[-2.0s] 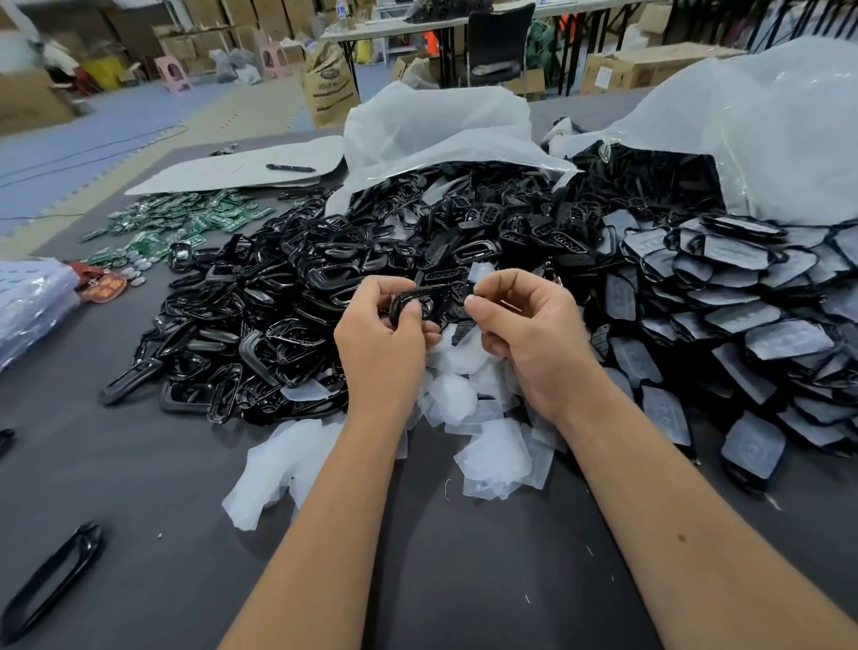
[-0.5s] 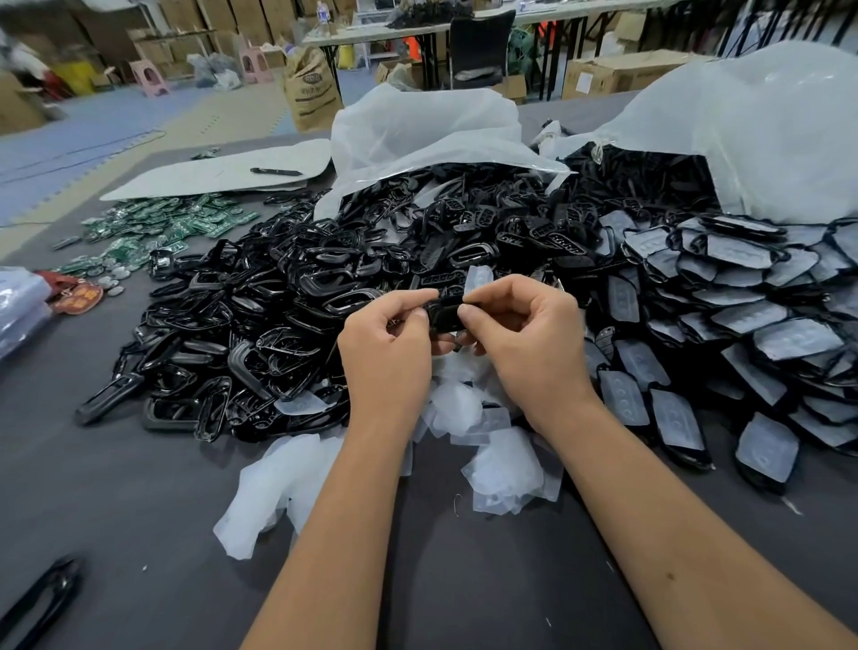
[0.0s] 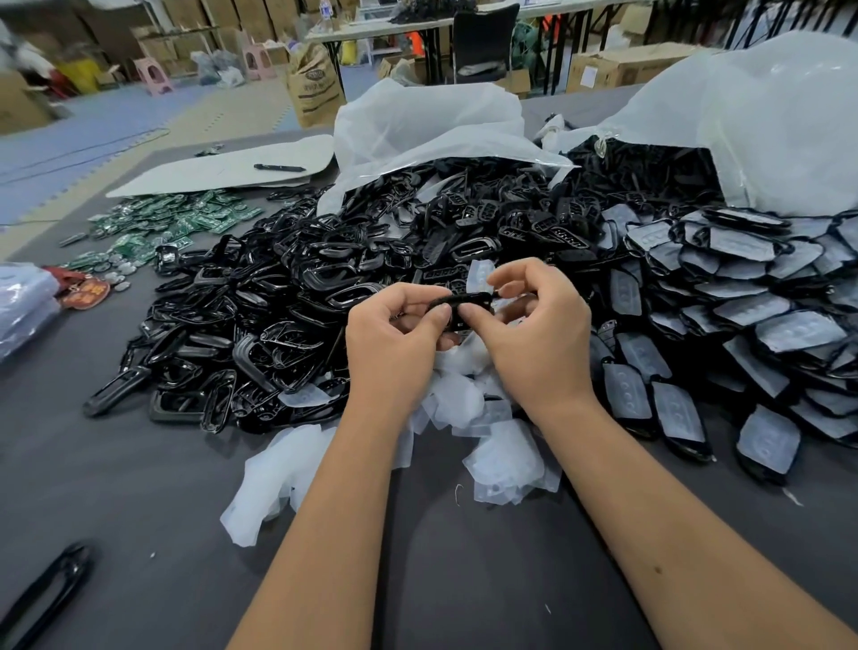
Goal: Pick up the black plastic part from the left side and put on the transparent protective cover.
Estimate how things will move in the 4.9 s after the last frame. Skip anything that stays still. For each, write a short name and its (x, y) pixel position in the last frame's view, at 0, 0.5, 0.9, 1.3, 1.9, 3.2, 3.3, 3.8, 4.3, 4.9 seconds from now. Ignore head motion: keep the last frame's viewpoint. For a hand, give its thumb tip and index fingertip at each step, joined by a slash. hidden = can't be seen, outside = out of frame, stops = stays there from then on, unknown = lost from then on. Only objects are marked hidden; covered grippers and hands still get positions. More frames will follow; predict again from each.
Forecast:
black plastic key fob shell: (459, 307) (440, 311) (379, 290) (389, 292) (422, 299) (446, 302) (448, 302) (455, 298) (456, 298) (469, 300)
translucent protective cover: hidden hidden hidden (429, 340) (473, 293) (451, 310) (451, 311) (463, 301) (456, 300) (469, 301)
left hand: (439, 315)/(447, 300) (440, 319)/(444, 301) (375, 300)/(364, 295) (383, 307)/(375, 297) (413, 309)/(416, 283) (419, 310)/(449, 288) (423, 312)/(452, 288) (438, 302)/(459, 282) (440, 303)/(449, 282) (453, 304)/(462, 284)
right hand: (465, 304)/(487, 288) (457, 310)/(484, 300) (402, 376)/(419, 363) (427, 346)/(453, 341) (469, 297)/(493, 322) (465, 294)/(476, 305) (463, 295)/(473, 308) (473, 283)/(482, 294) (464, 288)/(495, 289) (479, 293)/(482, 292)

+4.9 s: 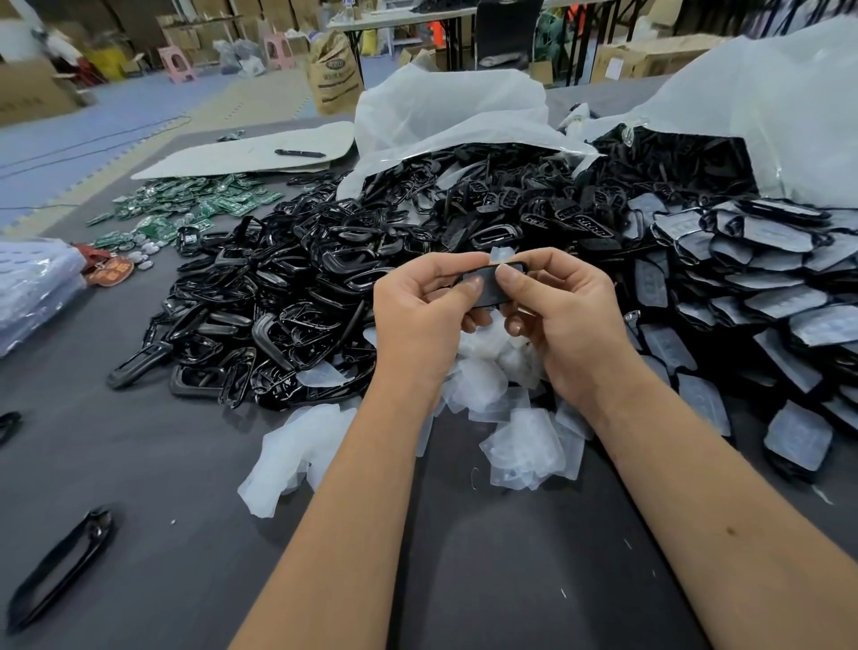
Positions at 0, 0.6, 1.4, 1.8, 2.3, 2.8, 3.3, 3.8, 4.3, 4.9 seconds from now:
black plastic key fob shell: (489, 284) (478, 287) (480, 296) (468, 295) (453, 301) (478, 269) (467, 274) (466, 277) (462, 280) (479, 289)
translucent protective cover: (489, 285) (480, 288) (481, 296) (470, 296) (451, 296) hidden hidden hidden hidden hidden
left hand: (473, 288)/(483, 268) (469, 289)/(473, 271) (473, 296)/(476, 280) (464, 298)/(465, 278) (439, 291)/(450, 286) (458, 274)/(466, 265) (448, 270)/(463, 270) (445, 272)/(458, 269) (442, 274)/(454, 268) (457, 279)/(470, 279)
right hand: (501, 277)/(503, 276) (502, 275)/(495, 276) (499, 287)/(487, 282) (490, 285)/(482, 279) (458, 307)/(457, 289) (503, 272)/(486, 280) (493, 291)/(485, 261) (490, 295)/(490, 253) (483, 303)/(488, 252) (495, 299)/(490, 245)

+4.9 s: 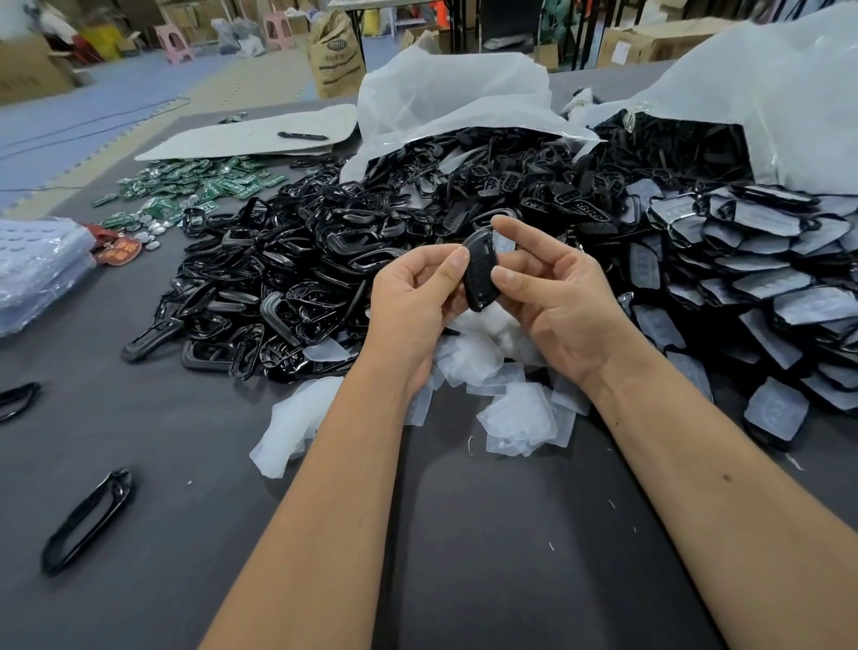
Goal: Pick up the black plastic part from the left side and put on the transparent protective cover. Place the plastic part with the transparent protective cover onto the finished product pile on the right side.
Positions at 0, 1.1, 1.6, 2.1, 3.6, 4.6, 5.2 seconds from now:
black plastic key fob shell: (480, 269) (699, 200) hidden hidden hidden hidden hidden
black plastic key fob shell: hidden hidden hidden hidden (415, 266) (442, 253) (435, 258)
small black button insert: hidden hidden hidden hidden (493, 246) (474, 274) (481, 274)
left hand: (458, 259)/(471, 260) (674, 173)/(668, 234) (639, 199)/(629, 236) (398, 287)/(395, 275) (438, 247)/(441, 240) (426, 254)/(429, 238) (409, 270)/(417, 255)
right hand: (495, 278)/(491, 227) (725, 206)/(679, 185) (812, 187)/(749, 155) (520, 276)/(492, 266) (491, 263)/(487, 245) (481, 269)/(472, 272) (488, 281)/(477, 234)

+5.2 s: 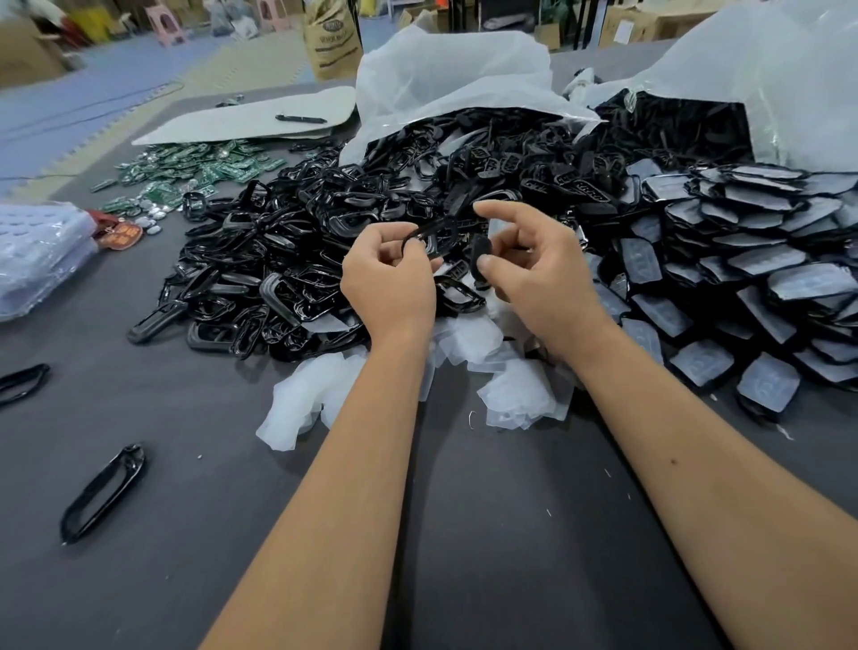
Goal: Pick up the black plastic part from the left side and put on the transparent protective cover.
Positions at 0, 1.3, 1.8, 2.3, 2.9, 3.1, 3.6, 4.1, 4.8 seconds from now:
black plastic key fob shell: (436, 239) (473, 250) (475, 243) (476, 249) (441, 242) (446, 240) (453, 238) (448, 243) (477, 250)
translucent protective cover: hidden hidden hidden hidden (523, 234) (482, 216) (505, 244) (468, 239) (477, 253)
left hand: (410, 251)/(418, 236) (443, 255)/(466, 235) (465, 254)/(463, 238) (464, 264)/(463, 245) (430, 246)/(434, 225) (436, 248)/(442, 227) (441, 249)/(448, 228) (453, 246)/(455, 228) (452, 253)/(478, 236)
right hand: (488, 261)/(477, 214) (498, 248)/(496, 247) (489, 244)/(513, 239) (487, 248)/(502, 244) (534, 229)/(524, 244) (484, 229)/(500, 229) (490, 240)/(517, 245) (482, 237)/(487, 233) (491, 245)/(495, 249)

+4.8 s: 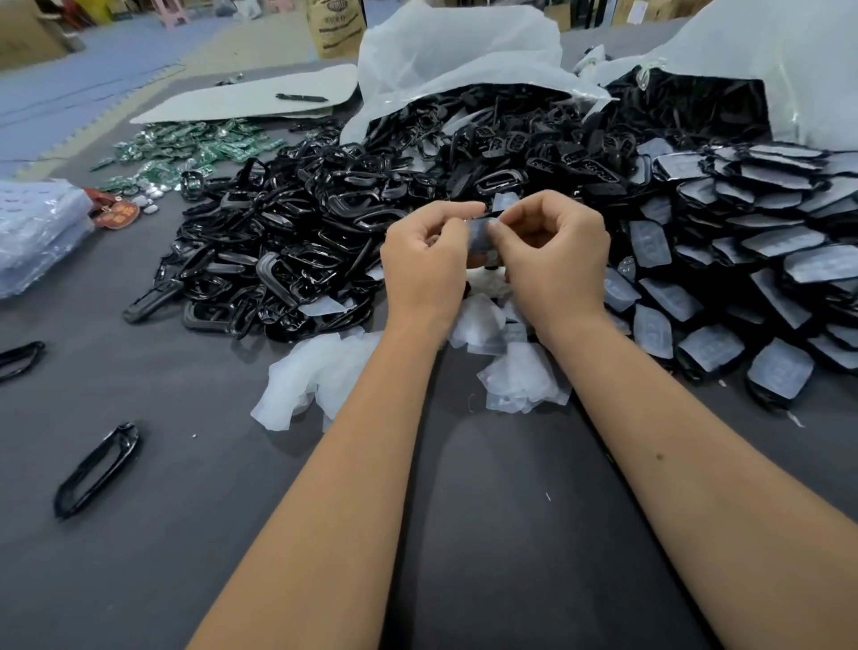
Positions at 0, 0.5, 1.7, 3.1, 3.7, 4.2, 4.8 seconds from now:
left hand: (452, 236)/(480, 218) (462, 242)/(475, 214) (465, 236)/(474, 221) (463, 231)/(470, 214) (464, 234)/(462, 217) (458, 237)/(470, 218) (459, 241)/(471, 220)
right hand: (493, 228)/(498, 232) (499, 223)/(502, 228) (493, 226)/(499, 232) (495, 220)/(493, 219) (507, 217)/(488, 217) (506, 224)/(496, 231) (506, 227)/(495, 235)

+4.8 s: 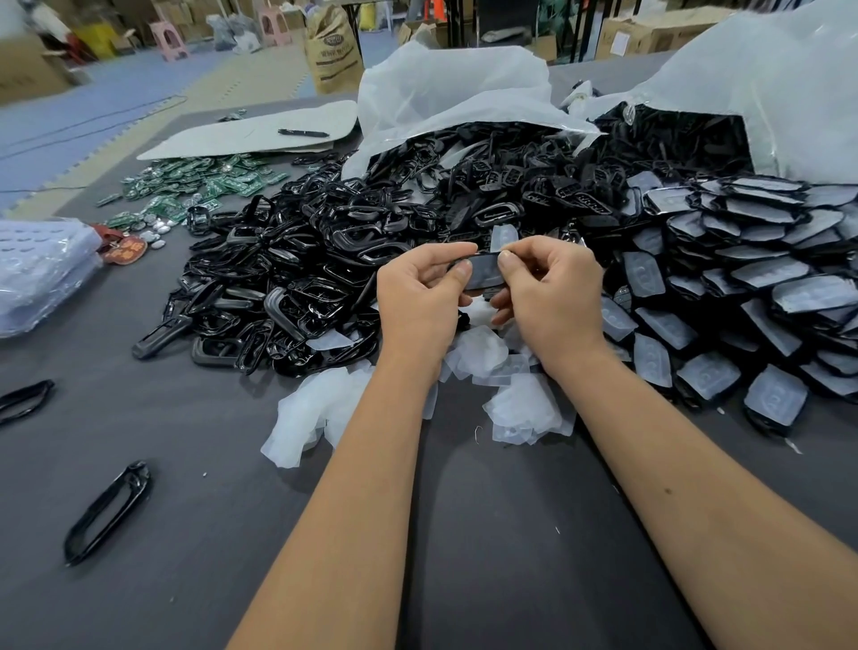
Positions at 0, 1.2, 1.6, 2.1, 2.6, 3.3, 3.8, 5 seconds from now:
black plastic key fob shell: (481, 271) (462, 246) (460, 240) (466, 244) (465, 250) (475, 256) (466, 244) hidden
left hand: (461, 271)/(472, 252) (425, 231)/(451, 248) (436, 242)/(455, 242) (446, 244)/(458, 245) (443, 248)/(459, 252) (452, 250)/(469, 252) (438, 266)/(458, 235) (453, 269)/(452, 233)
right hand: (507, 257)/(496, 265) (481, 256)/(475, 251) (492, 257)/(475, 233) (484, 272)/(487, 236) (479, 283)/(480, 245) (492, 270)/(490, 238) (504, 261)/(469, 242) (568, 244)/(533, 241)

